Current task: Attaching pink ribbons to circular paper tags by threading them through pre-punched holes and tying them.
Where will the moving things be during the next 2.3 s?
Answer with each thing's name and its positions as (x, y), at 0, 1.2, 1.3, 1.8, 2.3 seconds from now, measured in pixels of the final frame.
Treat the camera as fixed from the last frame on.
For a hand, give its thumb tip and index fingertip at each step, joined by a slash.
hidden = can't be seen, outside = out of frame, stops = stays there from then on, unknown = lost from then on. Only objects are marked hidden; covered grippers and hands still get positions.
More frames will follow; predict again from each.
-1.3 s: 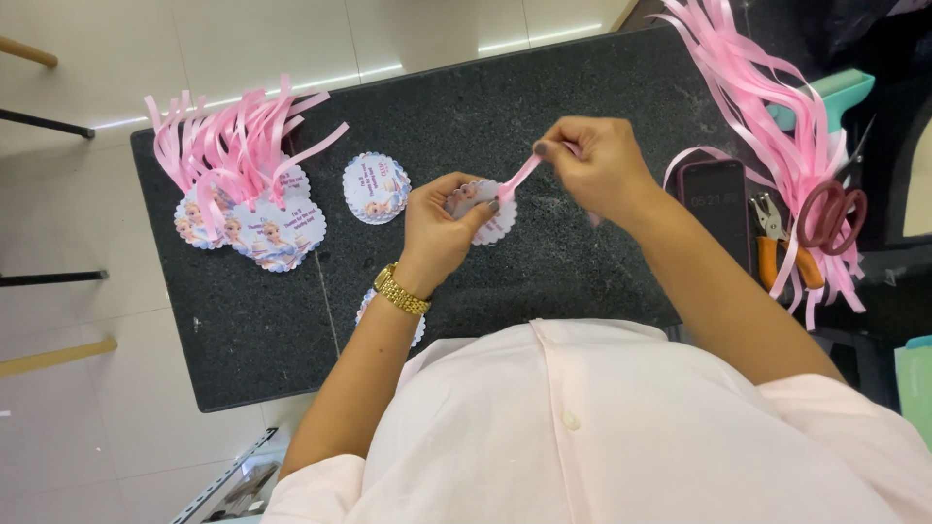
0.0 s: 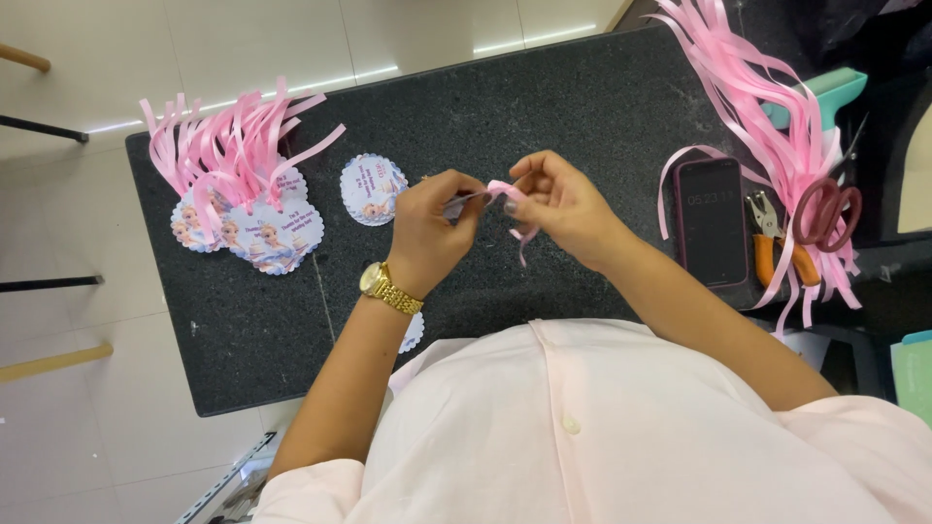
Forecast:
left hand: (478, 196)/(485, 197) (494, 201)/(489, 170) (494, 202)/(490, 174) (494, 208)/(489, 179) (482, 202)/(503, 212)
right hand: (504, 209)/(511, 176) (508, 190)/(500, 189) (511, 195)/(504, 194) (504, 192)/(506, 194) (516, 178)/(502, 186)

